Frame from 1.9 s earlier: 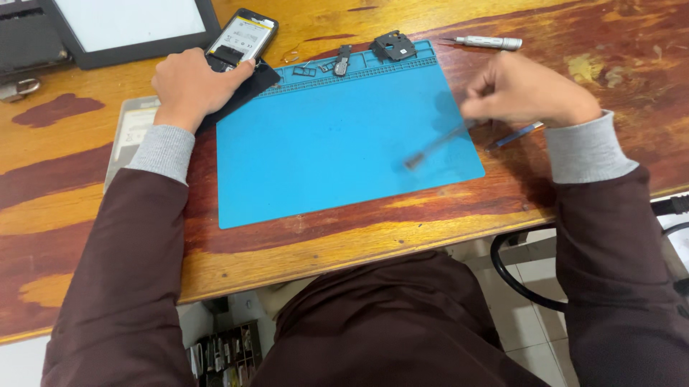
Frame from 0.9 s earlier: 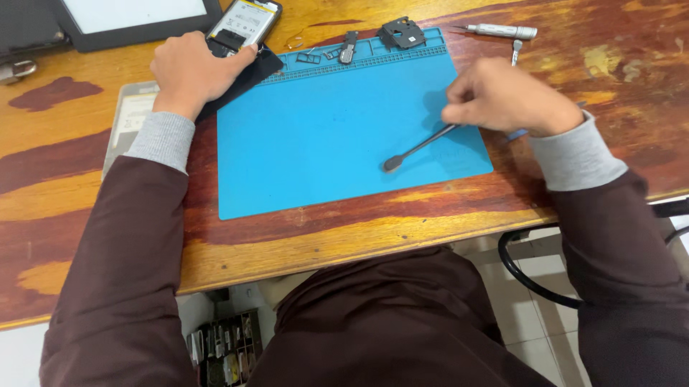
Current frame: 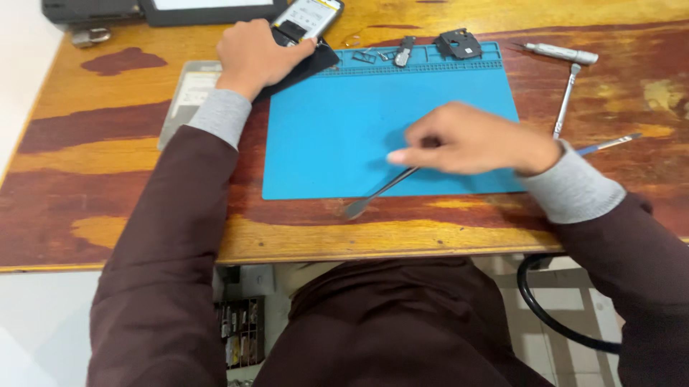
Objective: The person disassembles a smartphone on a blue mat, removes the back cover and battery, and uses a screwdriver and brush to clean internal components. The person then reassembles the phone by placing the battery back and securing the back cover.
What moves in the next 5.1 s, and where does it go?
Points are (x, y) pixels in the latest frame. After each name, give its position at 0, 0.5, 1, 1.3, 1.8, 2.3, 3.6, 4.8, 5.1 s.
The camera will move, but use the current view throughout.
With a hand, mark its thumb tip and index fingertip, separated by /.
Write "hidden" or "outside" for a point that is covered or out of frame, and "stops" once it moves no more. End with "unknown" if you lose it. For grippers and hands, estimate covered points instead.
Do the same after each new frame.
black cleaning brush: (395, 181) (381, 179) (443, 52) (440, 18) (450, 27) (426, 48) (442, 23) (443, 38) (443, 38)
opened smartphone with exposed battery: (303, 22) (303, 24) (301, 12) (300, 9) (351, 36) (382, 105) (388, 126) stops
black phone back cover: (301, 71) (302, 73) (302, 64) (296, 69) (326, 99) (345, 154) (337, 62) (401, 95) (388, 113)
left hand: (310, 46)/(267, 44) (316, 51)/(268, 46) (314, 47)/(275, 41) (310, 49)/(269, 41) (351, 86)/(313, 62) (370, 155)/(340, 95) (338, 49)/(335, 39) (346, 96)/(338, 32) (346, 152)/(350, 89)
right hand: (400, 162)/(440, 167) (395, 174)/(433, 169) (461, 74)/(478, 78) (434, 112)/(458, 63) (431, 93)/(449, 63) (414, 142)/(411, 78) (449, 59)/(465, 65) (445, 129)/(437, 63) (433, 143)/(425, 89)

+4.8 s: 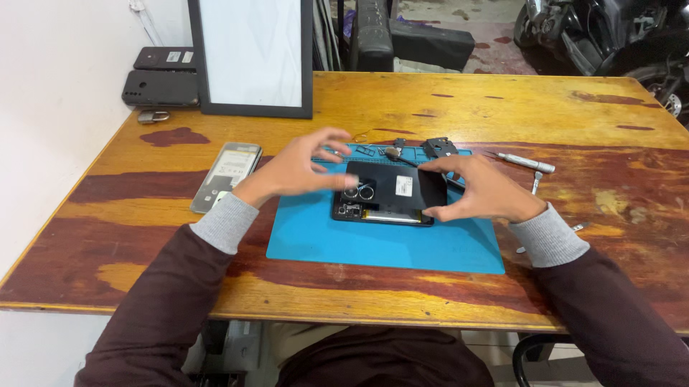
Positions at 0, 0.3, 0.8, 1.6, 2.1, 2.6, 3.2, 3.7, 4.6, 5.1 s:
black phone back cover: (394, 187) (383, 200) (381, 201) (385, 202) (391, 200) (394, 200) (391, 202) stops
left hand: (350, 186)/(347, 137) (346, 230)/(353, 179) (343, 230)/(347, 180) (377, 219)/(389, 182) (394, 217)/(395, 174) (389, 217)/(400, 176) (400, 220)/(398, 181) (403, 218)/(412, 183) (403, 217)/(401, 174) (394, 226)/(396, 167)
right hand: (430, 217)/(423, 166) (420, 228)/(414, 184) (416, 226)/(409, 186) (415, 221)/(409, 178) (405, 217)/(402, 176) (409, 225)/(409, 181) (431, 230)/(419, 182) (422, 226)/(417, 182) stops

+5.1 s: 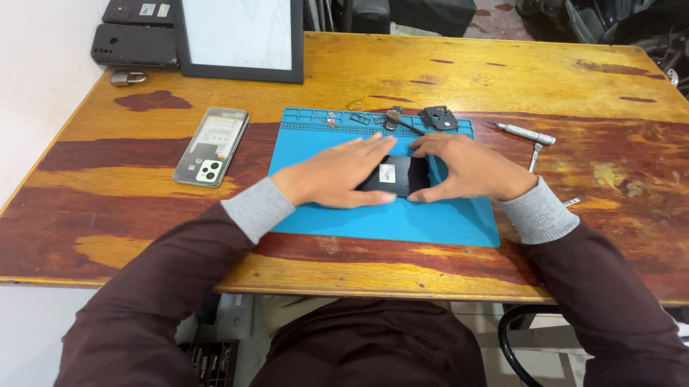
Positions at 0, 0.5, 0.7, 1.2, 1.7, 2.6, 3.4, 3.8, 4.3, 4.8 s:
black phone back cover: (383, 175) (362, 183) (363, 174) (374, 152) (372, 154) (363, 150) stops
silver precision screwdriver: (522, 132) (522, 132) (522, 132) (522, 132) (522, 132) (522, 132) (522, 132) (522, 132) (507, 127) (458, 138)
left hand: (391, 201)/(393, 140) (325, 210)/(329, 157) (334, 200)/(335, 153) (340, 146)/(314, 154) (332, 157)/(309, 147) (316, 156)/(315, 146) (321, 214)/(331, 144) (339, 226)/(346, 168) (339, 223)/(333, 175) (343, 226)/(334, 177)
right hand: (416, 201)/(420, 158) (401, 211)/(401, 163) (402, 195)/(407, 156) (420, 135)/(428, 153) (420, 147)/(422, 149) (407, 168)/(402, 152) (406, 220)/(388, 146) (430, 171)/(429, 131) (511, 133)/(518, 126) (445, 153)/(441, 139)

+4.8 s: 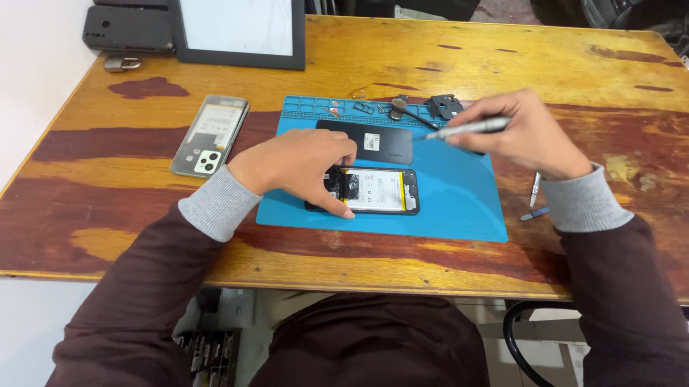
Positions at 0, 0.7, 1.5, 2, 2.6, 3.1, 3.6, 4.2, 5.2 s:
silver precision screwdriver: (469, 128) (452, 152) (416, 150) (418, 146) (420, 144) (418, 152) (424, 140) (415, 157) (423, 156)
right hand: (454, 143)/(450, 128) (443, 167)/(436, 156) (407, 141)/(436, 125) (405, 166)/(425, 144) (409, 161)/(423, 136) (411, 145)/(431, 131) (413, 160)/(425, 130) (416, 152)/(431, 127) (419, 149)/(446, 140)

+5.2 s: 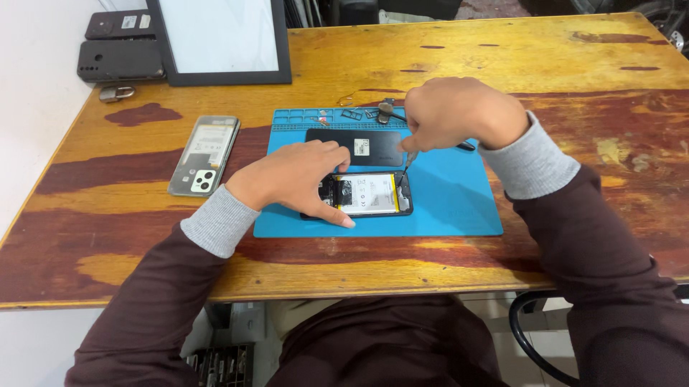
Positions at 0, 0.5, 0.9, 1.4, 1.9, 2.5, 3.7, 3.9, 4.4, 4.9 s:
silver precision screwdriver: (411, 157) (409, 162) (412, 152) (411, 159) (408, 163) (420, 141) (414, 152) (414, 162) stops
right hand: (409, 150)/(435, 139) (416, 165)/(425, 136) (411, 174)/(419, 133) (411, 157)/(424, 134) (409, 162)/(437, 135) (420, 163)/(426, 139) (411, 172)/(423, 149) (401, 151)/(437, 139) (410, 165)/(441, 144) (406, 166)/(428, 148)

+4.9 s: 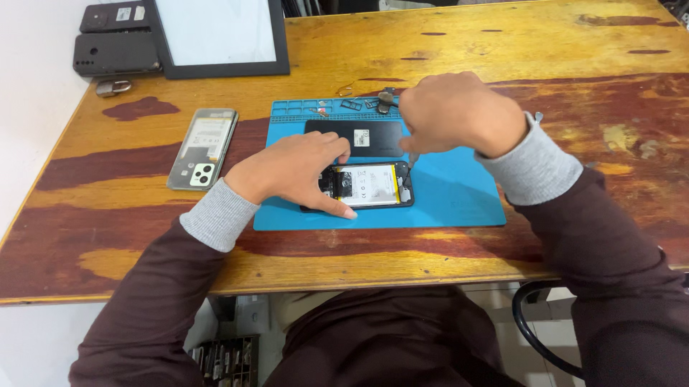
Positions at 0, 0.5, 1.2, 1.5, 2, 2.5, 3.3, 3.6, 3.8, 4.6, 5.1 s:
silver precision screwdriver: (413, 156) (413, 159) (414, 157) (412, 160) (420, 138) (416, 137) (408, 157) (404, 165) (413, 144) (407, 158) (407, 157)
right hand: (407, 157)/(430, 138) (412, 168)/(418, 128) (413, 165)/(413, 123) (413, 162)/(409, 128) (413, 164)/(417, 139) (411, 157)/(421, 139) (402, 152)/(423, 139) (402, 162)/(409, 131) (405, 169)/(406, 122) (402, 157)/(404, 112) (406, 165)/(400, 120)

